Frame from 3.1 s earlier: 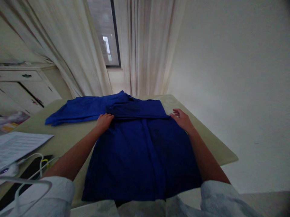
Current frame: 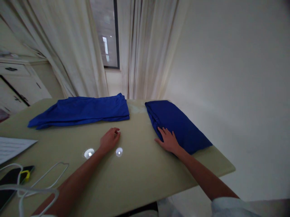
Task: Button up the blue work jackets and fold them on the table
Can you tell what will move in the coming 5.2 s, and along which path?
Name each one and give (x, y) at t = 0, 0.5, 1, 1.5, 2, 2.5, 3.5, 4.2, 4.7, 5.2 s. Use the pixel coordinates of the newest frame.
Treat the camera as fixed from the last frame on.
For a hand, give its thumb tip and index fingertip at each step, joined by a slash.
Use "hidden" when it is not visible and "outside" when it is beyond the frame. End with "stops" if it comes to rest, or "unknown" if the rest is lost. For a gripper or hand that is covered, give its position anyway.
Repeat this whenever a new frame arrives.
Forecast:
dark blue work jacket: (178, 125) (169, 104) stops
blue work jacket with reflective stripes: (84, 112) (84, 112) (85, 111) (97, 118) (134, 162) (141, 123) (141, 164) (140, 159) (145, 159) (144, 158)
left hand: (118, 132)/(118, 130) (116, 125)/(117, 123) (111, 115)/(111, 113) (118, 117)/(118, 115) (100, 131)/(82, 126) (108, 109)/(103, 105) outside/(82, 208) (143, 178)/(140, 177) (148, 139)/(148, 130) (91, 101)/(88, 95)
right hand: (156, 138)/(159, 128) (153, 133)/(149, 123) (150, 134)/(148, 129) (156, 125)/(152, 123) (168, 133)/(168, 123) (175, 107)/(184, 95) (214, 155)/(203, 144) (135, 133)/(136, 123) unknown

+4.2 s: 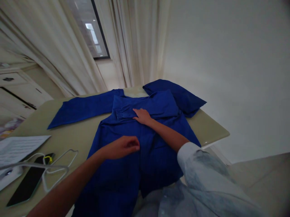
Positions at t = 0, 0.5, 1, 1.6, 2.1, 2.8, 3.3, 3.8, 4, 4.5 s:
blue work jacket with reflective stripes: (138, 137) (142, 136) (140, 136) (142, 134) (142, 133) (138, 118) (138, 121) stops
left hand: (138, 150)/(138, 150) (144, 120)/(144, 113) (84, 94)/(79, 89) (117, 110)/(116, 107) (115, 104)/(114, 102) (132, 128)/(133, 119) (130, 153)/(136, 142) (132, 147)/(134, 145) (131, 147)/(135, 143) (142, 158)/(148, 151)

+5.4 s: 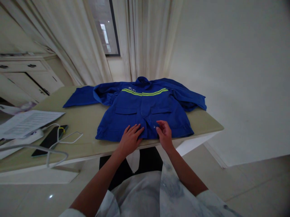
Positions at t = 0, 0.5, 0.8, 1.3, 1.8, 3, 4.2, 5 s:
left hand: (141, 137)/(145, 129) (142, 123)/(144, 117) (144, 118)/(146, 109) (141, 116)/(141, 109) (138, 112)/(140, 111) (139, 113)/(142, 113) (139, 114)/(141, 114) (139, 116)/(141, 113)
right hand: (156, 127)/(156, 122) (156, 126)/(150, 123) (146, 120)/(147, 119) (141, 113)/(137, 107) (143, 112)/(142, 109) (142, 113)/(143, 114) (143, 113)/(143, 114) (145, 112)/(141, 110)

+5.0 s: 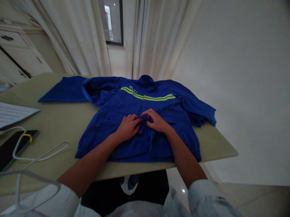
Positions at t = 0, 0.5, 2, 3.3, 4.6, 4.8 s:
left hand: (138, 125)/(142, 121) (138, 118)/(141, 118) (143, 116)/(145, 116) (142, 116)/(144, 116) (143, 118)/(143, 117) (143, 117)/(142, 117)
right hand: (147, 122)/(142, 118) (146, 121)/(144, 116) (147, 115)/(147, 115) (147, 113)/(147, 113) (144, 117)/(144, 117) (144, 116)/(144, 116)

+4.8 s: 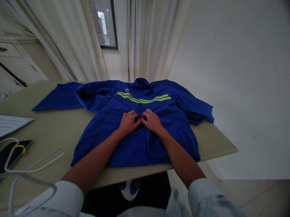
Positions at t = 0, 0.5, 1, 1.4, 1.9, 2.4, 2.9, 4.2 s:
blue work jacket with reflective stripes: (140, 119) (140, 119) (140, 120) (140, 119) (139, 119) (139, 120) (139, 119) (138, 127)
left hand: (140, 119)/(139, 119) (139, 118)/(139, 118) (138, 118)/(139, 119) (139, 116)/(138, 118) (139, 117)/(138, 120) (137, 115)/(137, 118) (136, 114)/(136, 113) (139, 115)/(140, 114)
right hand: (141, 118)/(141, 118) (142, 116)/(142, 117) (141, 117)/(141, 116) (141, 117)/(141, 116) (141, 117)/(141, 117) (139, 117)/(141, 117) (141, 114)/(144, 116) (143, 111)/(142, 111)

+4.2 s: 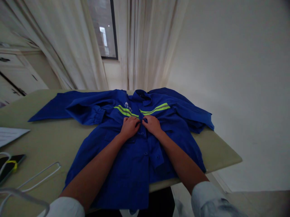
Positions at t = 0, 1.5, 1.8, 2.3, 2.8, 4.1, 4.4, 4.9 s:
blue work jacket with reflective stripes: (138, 136) (140, 134) (140, 134) (139, 137) (141, 134) (135, 129) (133, 126) (133, 125)
left hand: (140, 122)/(140, 122) (138, 118)/(138, 124) (137, 122)/(134, 121) (133, 120)/(135, 118) (140, 102)/(135, 94) (135, 102)/(133, 99) (143, 104)/(141, 98) (144, 96)/(142, 95)
right hand: (143, 119)/(142, 118) (152, 116)/(146, 113) (154, 117)/(155, 119) (146, 116)/(147, 112) (146, 116)/(148, 118) (140, 119)/(137, 111) (126, 135)/(129, 118) (127, 142)/(121, 132)

